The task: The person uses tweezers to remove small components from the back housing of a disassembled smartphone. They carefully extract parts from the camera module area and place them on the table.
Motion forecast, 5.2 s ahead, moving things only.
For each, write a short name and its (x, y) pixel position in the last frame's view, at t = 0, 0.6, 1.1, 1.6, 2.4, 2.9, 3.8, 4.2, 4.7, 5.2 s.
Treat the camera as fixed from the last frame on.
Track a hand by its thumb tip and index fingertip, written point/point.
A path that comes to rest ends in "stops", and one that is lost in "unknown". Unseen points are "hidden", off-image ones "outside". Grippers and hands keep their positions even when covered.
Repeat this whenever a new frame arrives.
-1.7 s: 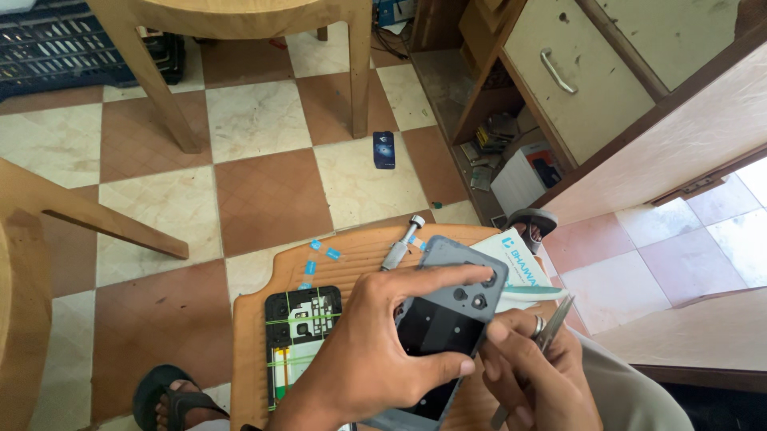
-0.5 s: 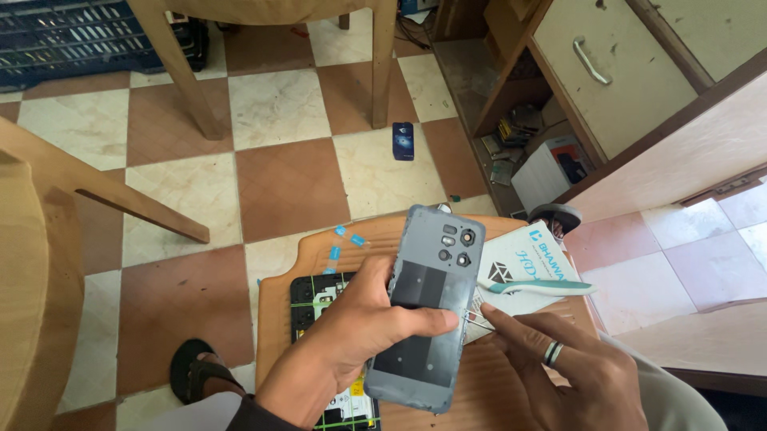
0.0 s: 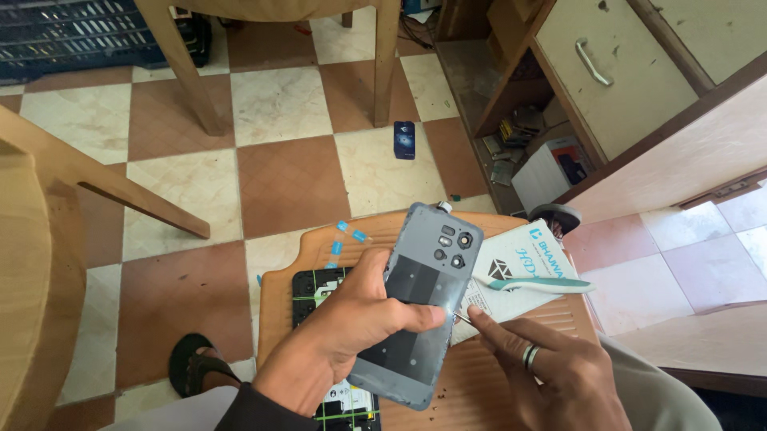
metal tweezers: (501, 341) (513, 345) (499, 341) (496, 351) (504, 354) (501, 355) (505, 363) (500, 353) stops
left hand: (439, 315)/(438, 281) (435, 317)/(427, 274) (437, 319)/(434, 268) (437, 320)/(424, 264) (439, 320)/(435, 271) (437, 319)/(428, 266) (437, 320)/(440, 282) (436, 315)/(434, 267) (436, 312)/(428, 263) (432, 310)/(424, 258)
right hand: (494, 344)/(475, 311) (500, 347)/(488, 319) (492, 350)/(476, 312) (485, 356)/(477, 330) (490, 361)/(493, 342) (495, 365)/(483, 329) (494, 368)/(497, 344) (495, 355)/(485, 342) (502, 345)/(496, 343) (499, 354)/(495, 347)

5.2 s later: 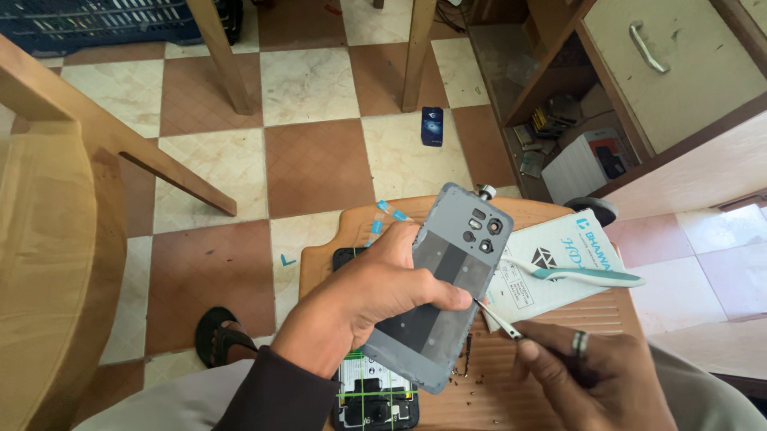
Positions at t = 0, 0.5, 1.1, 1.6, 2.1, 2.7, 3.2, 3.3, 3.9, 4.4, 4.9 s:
left hand: (467, 298)/(457, 247) (463, 296)/(454, 251) (466, 298)/(462, 253) (463, 295)/(458, 252) (467, 297)/(460, 254) (467, 297)/(466, 257) (462, 292)/(455, 247) (463, 296)/(462, 253) (460, 292)/(451, 245) (462, 293)/(459, 253) (465, 290)/(471, 257)
right hand: (527, 348)/(522, 342) (531, 345)/(521, 335) (525, 354)/(523, 336) (535, 345)/(519, 331) (533, 342)/(524, 334) (523, 359)/(518, 337) (526, 358)/(514, 335) (520, 362)/(512, 339) (527, 356)/(518, 324) (515, 354)/(507, 345) (528, 342)/(526, 348)

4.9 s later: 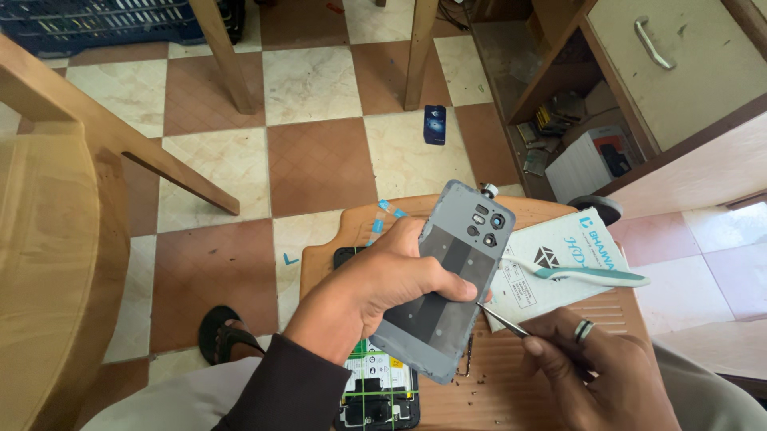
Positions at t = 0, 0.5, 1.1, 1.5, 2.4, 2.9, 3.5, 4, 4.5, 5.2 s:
grey phone back cover: (442, 281) (437, 278) (439, 278) (440, 276) (435, 278) (432, 289) (432, 289) (432, 289) (435, 285) (497, 273)
metal tweezers: (532, 341) (533, 342) (534, 342) (530, 349) (539, 341) (541, 352) (538, 343) (558, 336) (564, 314) (558, 340)
left hand: (466, 289)/(472, 255) (463, 284)/(472, 254) (467, 284)/(463, 249) (467, 281)/(462, 249) (473, 280)/(442, 213) (475, 325)/(457, 323) (457, 296)/(437, 300) (463, 326)/(455, 326) (459, 272)/(430, 227) (456, 235)/(465, 224)
right hand: (530, 341)/(528, 347) (516, 347)/(519, 330) (524, 348)/(522, 331) (519, 356)/(530, 323) (531, 340)/(528, 332) (530, 349)/(529, 337) (537, 343)/(534, 320) (552, 336)/(556, 307) (559, 317)/(570, 302) (537, 346)/(539, 339)

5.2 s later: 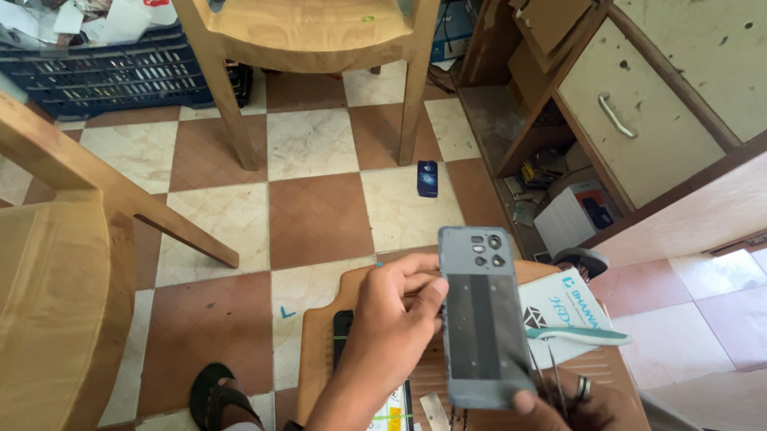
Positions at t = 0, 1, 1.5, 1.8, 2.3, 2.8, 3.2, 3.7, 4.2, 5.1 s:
grey phone back cover: (484, 318) (522, 329) (486, 282) (489, 275) (503, 277) (502, 269) (524, 288) (499, 360) (453, 350) (430, 352)
metal tweezers: (551, 381) (633, 350) (528, 387) (536, 385) (533, 375) (529, 373) (558, 356) (550, 365) (534, 371) (519, 378)
left hand: (445, 282)/(454, 270) (485, 308)/(513, 282) (458, 285)/(452, 246) (472, 290)/(450, 250) (481, 291)/(464, 254) (480, 284)/(455, 248) (476, 284)/(482, 258) (515, 358)/(505, 312) (464, 316)/(475, 281) (465, 329)/(467, 289)
right hand: (531, 387)/(533, 380) (625, 338)/(619, 316) (516, 388)/(518, 351) (525, 382)/(534, 353) (529, 378)/(532, 338) (530, 373)/(533, 347) (566, 360)/(550, 338) (550, 370)/(544, 343) (537, 379)/(527, 353) (519, 393)/(496, 358)

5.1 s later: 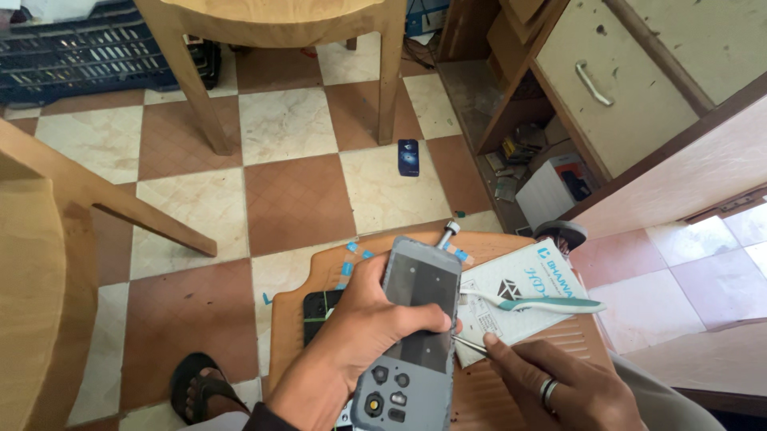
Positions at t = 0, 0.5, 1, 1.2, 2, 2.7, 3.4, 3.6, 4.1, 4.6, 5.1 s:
metal tweezers: (503, 359) (505, 371) (507, 385) (493, 387) (523, 352) (518, 358) (516, 371) (515, 366) (512, 361) (542, 369) (541, 369)
left hand: (446, 312)/(448, 271) (446, 323)/(450, 278) (444, 331)/(444, 291) (442, 332)/(445, 287) (438, 323)/(453, 269) (425, 326)/(408, 286) (444, 351)/(433, 357) (447, 351)/(433, 349) (451, 333)/(443, 331) (387, 282)/(374, 293) (487, 354)/(475, 344)
right hand: (503, 374)/(480, 340) (504, 375)/(491, 347) (503, 386)/(498, 354) (485, 376)/(476, 351) (515, 355)/(515, 336) (508, 360)/(507, 343) (507, 372)/(497, 350) (509, 368)/(502, 348) (506, 359)/(499, 340) (542, 363)/(539, 343) (540, 374)/(533, 351)

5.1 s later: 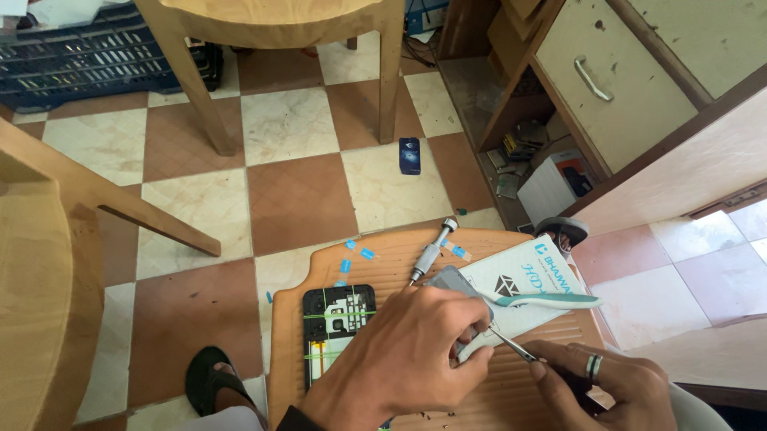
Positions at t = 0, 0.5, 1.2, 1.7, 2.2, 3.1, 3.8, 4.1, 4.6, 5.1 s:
grey phone back cover: (413, 342) (413, 342) (413, 342) (410, 343) (406, 335) (406, 308) (405, 319) (402, 316) (401, 317) (395, 310)
metal tweezers: (541, 364) (534, 367) (569, 331) (540, 350) (526, 348) (509, 357) (497, 359) (494, 359) (490, 360) (484, 362)
left hand: (484, 347)/(473, 338) (467, 341)/(466, 339) (482, 399)/(477, 385) (462, 334)/(437, 249) (436, 300)/(441, 290) (437, 299)/(442, 290) (441, 312)/(429, 286) (436, 307)/(422, 288) (432, 311)/(426, 279) (431, 299)/(406, 269)
right hand: (540, 369)/(533, 346) (538, 375)/(529, 355) (569, 330)/(563, 322) (539, 361)/(537, 335) (522, 350)/(517, 325) (513, 366)/(501, 342) (497, 365)/(483, 341) (493, 365)/(480, 348) (491, 371)/(478, 345) (489, 372)/(476, 344)

